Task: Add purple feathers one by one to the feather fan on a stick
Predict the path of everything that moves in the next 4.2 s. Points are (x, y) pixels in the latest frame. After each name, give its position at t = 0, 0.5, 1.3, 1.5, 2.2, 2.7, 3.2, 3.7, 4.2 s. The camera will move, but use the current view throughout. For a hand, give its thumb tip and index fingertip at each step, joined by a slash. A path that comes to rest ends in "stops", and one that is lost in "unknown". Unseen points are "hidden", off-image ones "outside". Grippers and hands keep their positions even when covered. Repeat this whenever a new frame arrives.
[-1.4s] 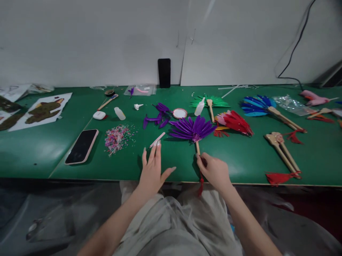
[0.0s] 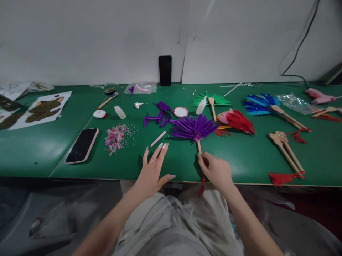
purple feather fan on a wooden stick: (197, 134) (196, 133) (199, 134) (200, 133) (200, 133) (199, 134) (200, 134) (199, 134) (170, 141)
left hand: (175, 175)/(168, 147) (173, 166)/(164, 141) (175, 162)/(168, 137) (177, 161)/(171, 137) (182, 165)/(177, 140) (182, 168)/(176, 139) (189, 177)/(184, 147) (166, 163)/(173, 136) (127, 142)/(166, 131)
right hand: (200, 155)/(204, 165) (200, 155)/(204, 165) (200, 155)/(205, 164) (200, 155)/(205, 164) (200, 155)/(205, 164) (200, 155)/(204, 164) (201, 155)/(204, 164) (198, 156)/(201, 165) (182, 153)/(190, 158)

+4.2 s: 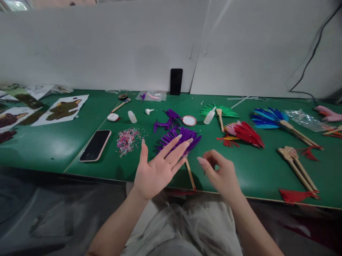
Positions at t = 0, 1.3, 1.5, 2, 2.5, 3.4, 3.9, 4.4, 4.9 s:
left hand: (146, 145)/(179, 137) (149, 156)/(187, 150) (154, 156)/(189, 152) (160, 159)/(191, 157) (164, 162)/(185, 153) (156, 163)/(192, 154) (159, 191)/(191, 158) (142, 162)/(181, 151) (147, 159)/(181, 153)
right hand: (194, 159)/(200, 165) (189, 154)/(189, 169) (202, 153)/(192, 170) (191, 163)/(195, 173) (189, 162)/(193, 175) (199, 161)/(190, 165) (186, 173)/(192, 172) (192, 163)/(184, 168) (194, 164)/(185, 170)

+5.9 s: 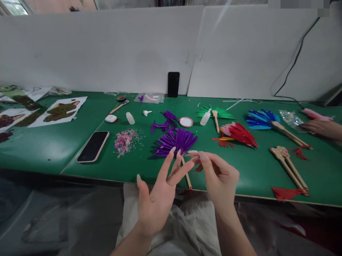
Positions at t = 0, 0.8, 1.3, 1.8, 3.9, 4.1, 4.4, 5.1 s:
left hand: (135, 173)/(174, 150) (140, 184)/(173, 155) (140, 183)/(175, 154) (143, 171)/(178, 151) unknown
right hand: (200, 156)/(193, 157) (200, 147)/(195, 153) (191, 153)/(192, 160) (194, 151)/(189, 155) (199, 162)/(187, 158) (198, 165)/(188, 159) (197, 162)/(188, 160) (201, 157)/(192, 151)

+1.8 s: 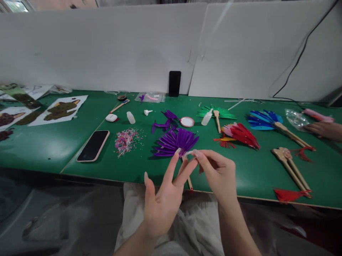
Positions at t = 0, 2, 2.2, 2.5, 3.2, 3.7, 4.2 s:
right hand: (196, 152)/(191, 156) (201, 163)/(189, 159) (200, 166)/(189, 160) (199, 163)/(189, 161) (203, 158)/(193, 152) (189, 151)/(186, 154) (166, 149)/(162, 149)

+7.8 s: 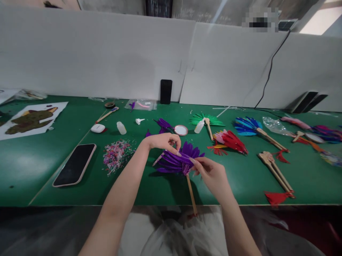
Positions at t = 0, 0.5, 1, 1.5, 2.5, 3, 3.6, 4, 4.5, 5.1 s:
purple feather: (184, 156) (190, 150) (188, 154) hidden hidden hidden hidden hidden hidden hidden
purple feather: hidden hidden hidden hidden hidden (167, 138) (171, 134) (187, 165) hidden hidden
left hand: (179, 156)/(177, 152) (192, 143)/(182, 147) (183, 148)/(174, 147) (185, 150)/(175, 148) (180, 137)/(173, 142) (167, 136)/(162, 134) (172, 140)/(168, 140) (182, 171)/(180, 164) (165, 136)/(156, 137) (175, 124)/(174, 120)
right hand: (193, 160)/(192, 160) (193, 155)/(192, 159) (195, 174)/(192, 164) (185, 178)/(186, 160) unknown

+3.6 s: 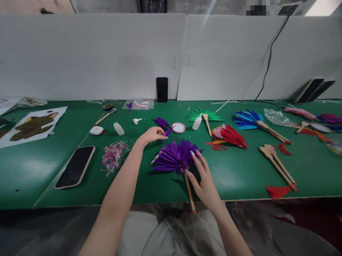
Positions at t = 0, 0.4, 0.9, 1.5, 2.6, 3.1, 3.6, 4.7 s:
purple feather: (168, 132) (182, 162) hidden hidden hidden hidden hidden hidden
purple feather: hidden hidden hidden (166, 124) (175, 131) (179, 133) (198, 120) (180, 128)
purple feather: hidden hidden hidden hidden hidden (170, 132) (156, 138) (143, 134)
left hand: (169, 138)/(165, 138) (177, 168)/(175, 162) (161, 135)/(153, 136) (172, 122)/(171, 118) (178, 125)/(171, 132) (176, 132)/(168, 138) (165, 123)/(160, 131) (172, 120)/(170, 122)
right hand: (189, 171)/(192, 154) (188, 163)/(186, 161) (185, 128)/(186, 131) (196, 123)/(194, 125) (175, 133)/(173, 146) (181, 131)/(180, 146) (201, 120)/(192, 132) (183, 133)/(184, 143)

